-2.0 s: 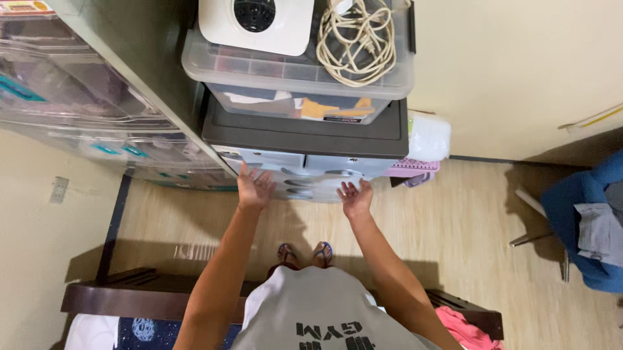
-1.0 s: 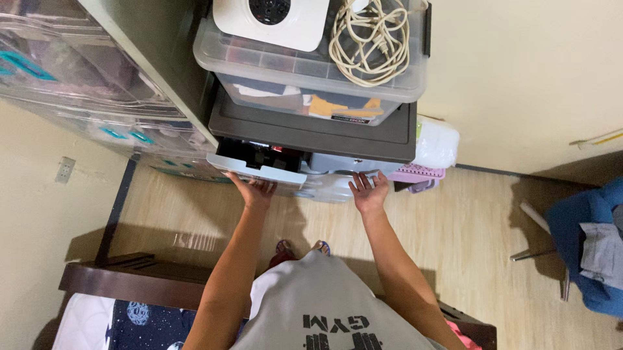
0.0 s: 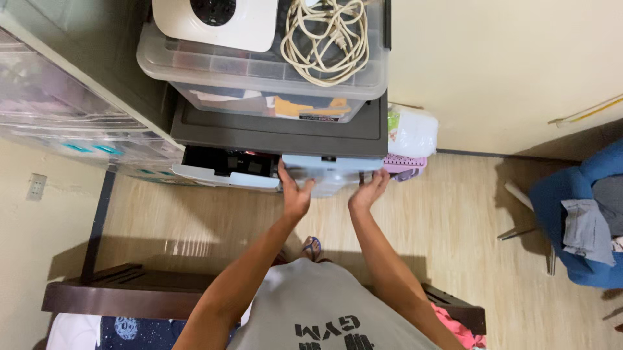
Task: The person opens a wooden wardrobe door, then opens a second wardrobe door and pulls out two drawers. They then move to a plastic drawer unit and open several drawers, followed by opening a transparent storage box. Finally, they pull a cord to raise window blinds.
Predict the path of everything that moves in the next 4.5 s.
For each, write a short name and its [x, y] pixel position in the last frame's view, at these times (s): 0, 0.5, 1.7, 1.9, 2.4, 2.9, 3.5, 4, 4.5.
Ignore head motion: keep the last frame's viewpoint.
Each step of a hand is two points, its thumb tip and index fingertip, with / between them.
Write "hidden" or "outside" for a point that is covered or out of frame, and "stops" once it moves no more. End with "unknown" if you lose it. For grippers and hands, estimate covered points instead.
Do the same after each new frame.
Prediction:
small light blue drawer with label: [228, 176] [228, 176] [225, 189] [225, 189] [228, 197] stops
small light blue drawer: [331, 167] [333, 183] [331, 191] stops
wide light blue drawer with blue clothing: [275, 189] [275, 189] [275, 189] [275, 189] [275, 189] [275, 189] [267, 230] [260, 238] [261, 238]
left hand: [313, 181]/[283, 159] [316, 205]/[280, 183] [255, 203]/[250, 191] [256, 205]/[250, 183] [224, 211]/[215, 201] [239, 183]/[233, 177] [233, 180]/[232, 177] [229, 205]/[212, 186] [224, 201]/[210, 185]
right hand: [378, 172]/[378, 167] [383, 192]/[380, 188] [329, 204]/[325, 190] [331, 206]/[337, 186] [359, 202]/[365, 193] [349, 189]/[350, 182] [344, 190]/[349, 181] [348, 209]/[356, 197] [342, 204]/[357, 190]

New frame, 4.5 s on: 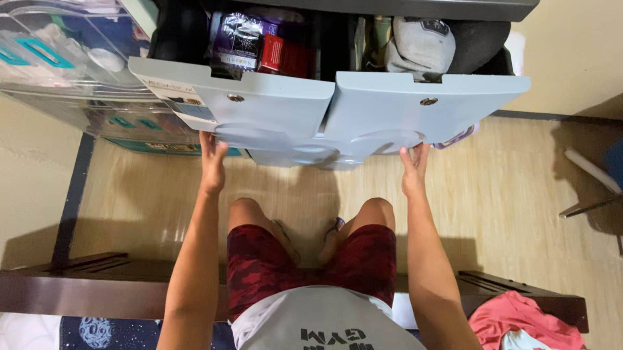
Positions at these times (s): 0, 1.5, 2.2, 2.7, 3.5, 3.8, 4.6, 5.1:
wide light blue drawer with blue clothing: [313, 150] [318, 131] [316, 143] [319, 133] stops
left hand: [229, 144]/[207, 121] [228, 106]/[204, 116] [229, 115]/[201, 122] [228, 117]/[205, 113] [220, 133]/[226, 126] [225, 136]/[230, 130] [227, 161]/[231, 151] [236, 164]/[230, 150]
right hand: [403, 150]/[423, 130] [419, 114]/[432, 119] [422, 125]/[436, 128] [429, 122]/[441, 131] [384, 145]/[387, 138] [386, 146]/[391, 140] [390, 178]/[388, 163] [383, 173]/[389, 159]

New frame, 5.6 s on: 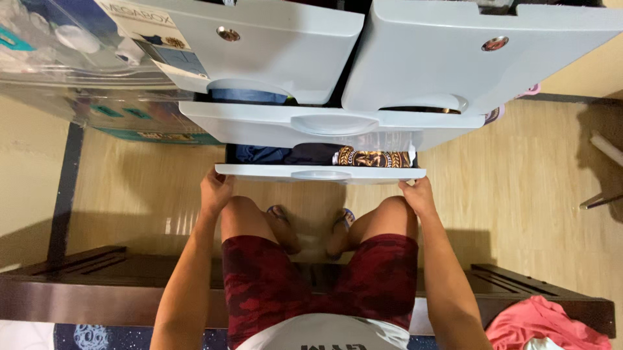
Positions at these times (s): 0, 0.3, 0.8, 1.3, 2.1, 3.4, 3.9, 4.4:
wide light blue drawer with dark printed shirts: [321, 171] [321, 174] [322, 175] [322, 175] [321, 161] [319, 152] stops
left hand: [232, 175]/[229, 168] [225, 178]/[213, 151] [230, 155]/[192, 121] [235, 154]/[196, 115] [260, 156]/[211, 143] [216, 134]/[235, 133] [215, 155]/[238, 157] [222, 159]/[240, 156]
right hand: [401, 184]/[402, 173] [421, 181]/[427, 160] [430, 156]/[453, 132] [427, 142]/[451, 123] [406, 157]/[429, 139] [398, 143]/[394, 138] [402, 164]/[392, 162] [404, 167]/[390, 165]

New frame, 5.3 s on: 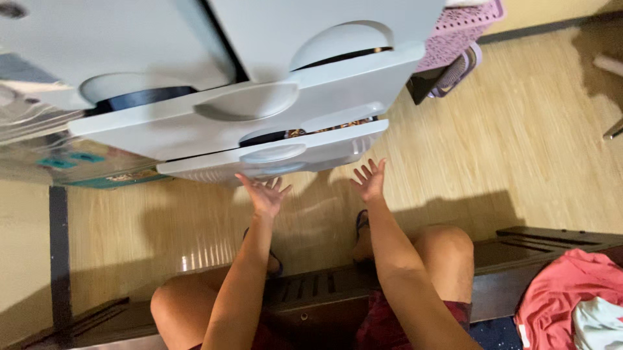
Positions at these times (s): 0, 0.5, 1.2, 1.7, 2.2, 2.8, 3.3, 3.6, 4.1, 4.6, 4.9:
wide light blue drawer with dark printed shirts: [274, 154] [274, 154] [274, 154] [274, 154] [274, 154] [274, 154] [274, 154] [274, 154] [277, 135] [277, 139] [278, 142]
wide light blue drawer with crumpled clothes: [280, 168] [280, 168] hidden hidden hidden hidden [284, 151] [288, 153] [286, 170] stops
left hand: [235, 178]/[252, 177] [242, 168]/[272, 151] [242, 137]/[269, 122] [257, 135]/[270, 128] [264, 137]/[270, 134] [255, 156]/[260, 162] [194, 156]/[195, 147] [195, 169]/[195, 162] [170, 150]/[179, 135] [163, 173]/[178, 156] [161, 177]/[178, 164]
right hand: [387, 160]/[370, 160] [375, 161]/[357, 163] [343, 159]/[329, 162] [325, 149]/[310, 149] [319, 150]/[308, 149] [325, 175]/[318, 173] [378, 148]/[375, 142] [377, 138]/[370, 133] [394, 110]/[382, 105] [396, 123]/[386, 113] [397, 124]/[387, 119]

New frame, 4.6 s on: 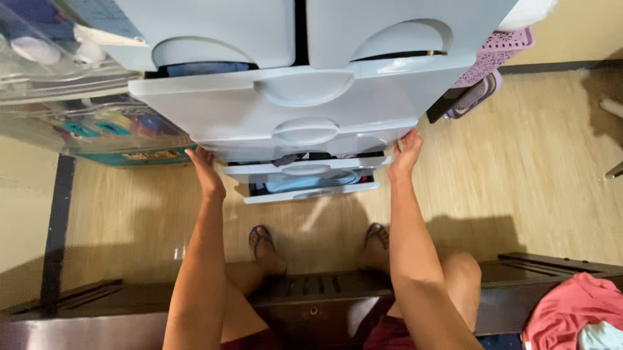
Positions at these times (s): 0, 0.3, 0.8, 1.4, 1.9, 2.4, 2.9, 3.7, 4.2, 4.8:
wide light blue drawer with blue clothing: [304, 95] [304, 95] [304, 95] [304, 95] [304, 94] [289, 50] [198, 59] stops
wide light blue drawer with dark printed shirts: [306, 134] [307, 137] [302, 145] [280, 100] [280, 100] hidden hidden hidden hidden hidden
left hand: [188, 153]/[202, 140] [185, 157]/[200, 148] [183, 138]/[196, 141] [128, 102]/[141, 99] [162, 111]/[148, 100] [135, 69]/[71, 63] outside outside outside outside
right hand: [420, 134]/[410, 124] [421, 135]/[411, 130] [428, 126]/[419, 118] [467, 72]/[465, 79] [491, 39]/[473, 39] [406, 105]/[402, 103] outside outside outside unknown

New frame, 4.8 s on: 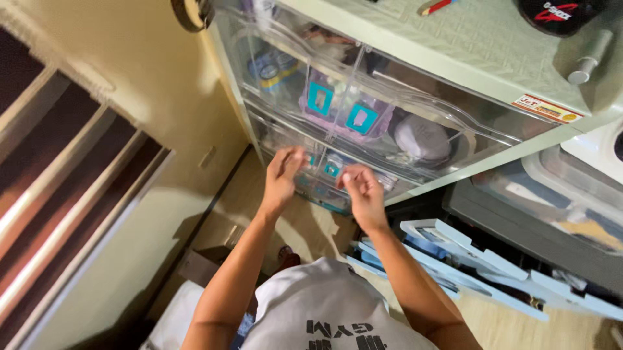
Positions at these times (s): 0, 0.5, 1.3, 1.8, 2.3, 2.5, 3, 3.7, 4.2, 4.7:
clear cabinet door with teal handle: [428, 122] [432, 127] [420, 154] [421, 126] [405, 126] [405, 126] [405, 126] hidden hidden hidden
white beaded blind cord: [92, 86] [92, 86] [92, 86] [92, 86] [92, 86] [92, 86] [92, 86] [92, 86] outside outside
brown striped window blind: [63, 190] [63, 190] [63, 190] [63, 190] [63, 190] [63, 190] [63, 190] [63, 190] outside outside
left hand: [298, 157]/[301, 151] [327, 125]/[312, 101] [323, 116]/[321, 100] [330, 121]/[317, 101] [298, 211]/[281, 191] [248, 289]/[231, 266] outside [29, 289]/[17, 269] outside outside
right hand: [345, 177]/[345, 171] [339, 145]/[359, 118] [325, 196]/[350, 160] [325, 161]/[356, 119] [312, 235]/[298, 207] [271, 295]/[235, 285] outside outside outside outside

